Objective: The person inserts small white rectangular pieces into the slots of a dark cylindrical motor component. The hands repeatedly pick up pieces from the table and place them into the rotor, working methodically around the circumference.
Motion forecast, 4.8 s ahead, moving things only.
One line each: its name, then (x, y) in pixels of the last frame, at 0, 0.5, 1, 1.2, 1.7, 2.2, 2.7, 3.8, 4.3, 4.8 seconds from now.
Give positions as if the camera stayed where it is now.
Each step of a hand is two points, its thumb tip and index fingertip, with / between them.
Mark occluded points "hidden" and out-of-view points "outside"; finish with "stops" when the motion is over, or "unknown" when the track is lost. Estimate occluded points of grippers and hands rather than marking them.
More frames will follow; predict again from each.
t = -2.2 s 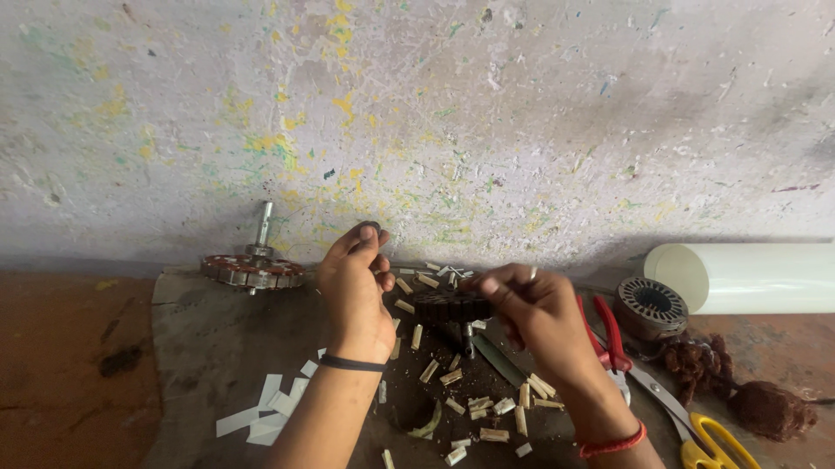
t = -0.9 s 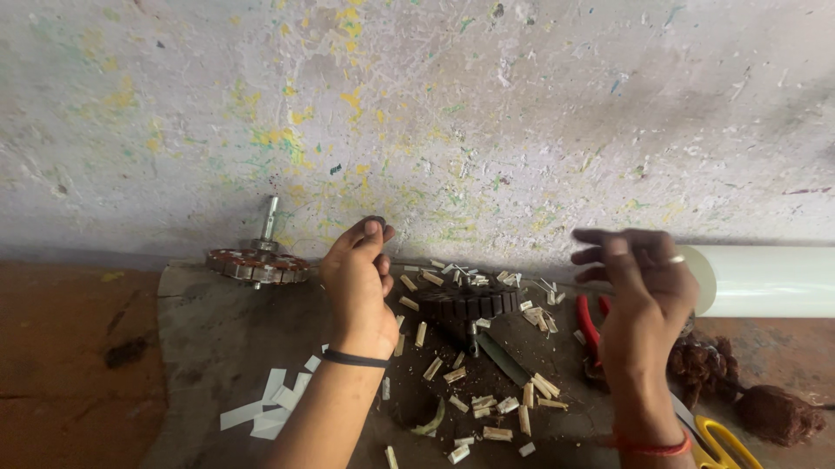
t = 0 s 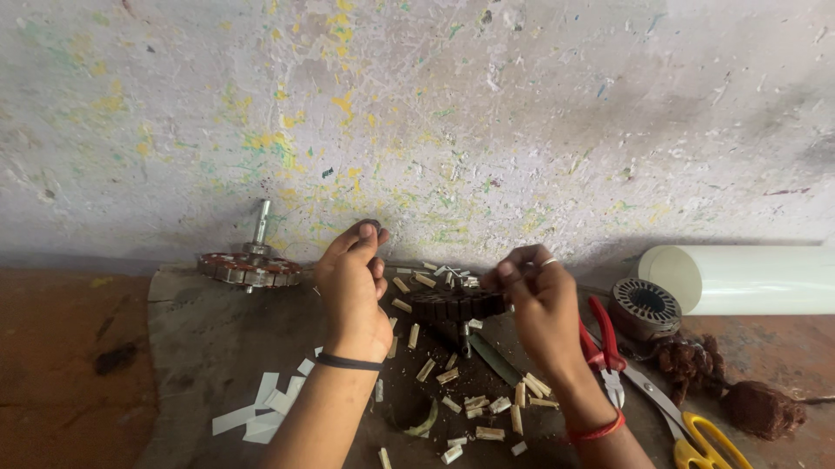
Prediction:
small dark coil of wire: (369, 224) (368, 224) (368, 225) (368, 224) (370, 225) (371, 224) (375, 226) (389, 228) (400, 231) (407, 232)
left hand: (373, 230)/(375, 226) (370, 227)/(373, 225) (372, 230)/(374, 227) (372, 229)/(373, 226) (373, 229)/(375, 226) (376, 230)/(377, 224) (377, 231)/(380, 227) (392, 233)/(395, 228) (401, 237)/(405, 234) (409, 237)/(413, 236)
right hand: (504, 266)/(500, 265) (481, 343)/(485, 346) (577, 258)/(581, 266) (553, 308)/(564, 317) (581, 292)/(574, 303) (593, 243)/(565, 252) (478, 315)/(498, 335) (498, 273)/(474, 282) (452, 325)/(438, 341) (504, 271)/(485, 285)

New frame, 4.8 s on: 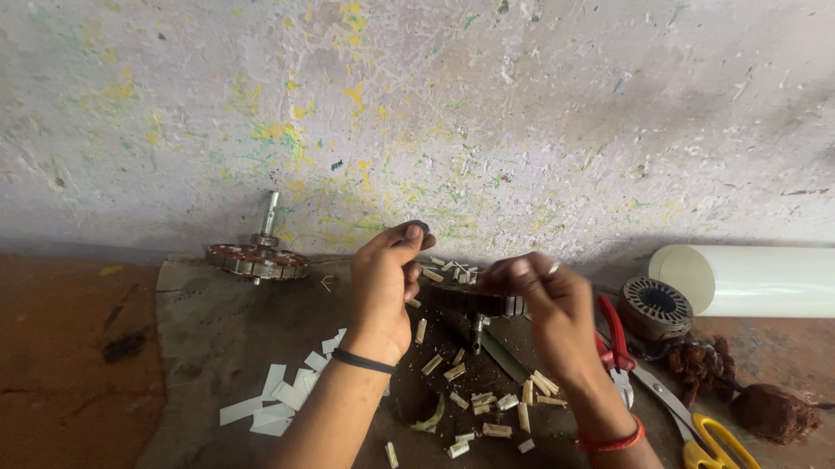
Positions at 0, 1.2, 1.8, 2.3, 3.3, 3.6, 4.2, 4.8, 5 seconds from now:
dark slotted motor core with shaft: (476, 301) (480, 302) (480, 301) (480, 301) (483, 301) (486, 301) (478, 302) (501, 303) (501, 303)
right hand: (516, 268)/(496, 281) (517, 263)/(498, 285) (555, 249)/(535, 275) (521, 274)/(517, 309) (514, 299)/(512, 284) (525, 301)/(518, 292) (508, 293)/(505, 284) (556, 286)/(550, 282) (572, 275)/(566, 269)

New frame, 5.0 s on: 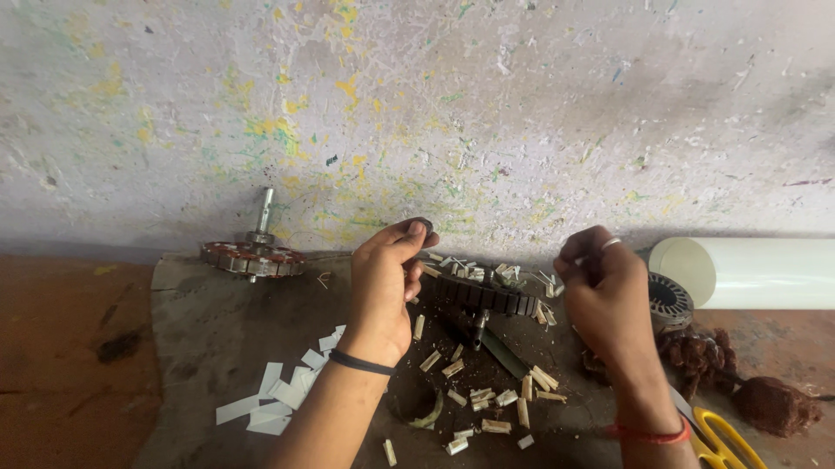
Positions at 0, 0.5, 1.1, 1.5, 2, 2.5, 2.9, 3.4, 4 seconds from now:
small dark coil of wire: (421, 224) (423, 227) (470, 252) (487, 269) (483, 275) (470, 272) (464, 269) (458, 266) (457, 265)
left hand: (421, 227)/(427, 228) (422, 229)/(429, 230) (474, 258)/(478, 251) (499, 279)/(499, 261) (493, 283)/(493, 269) (483, 274)/(484, 269) (475, 269)/(475, 265) (471, 265)/(475, 268) (467, 265)/(471, 269)
right hand: (570, 269)/(563, 263) (586, 313)/(566, 314) (534, 308)/(553, 324) (518, 352)/(513, 347) (502, 359)/(497, 357) (553, 253)/(541, 274) (513, 342)/(508, 352) (530, 306)/(534, 330) (518, 312)/(537, 331)

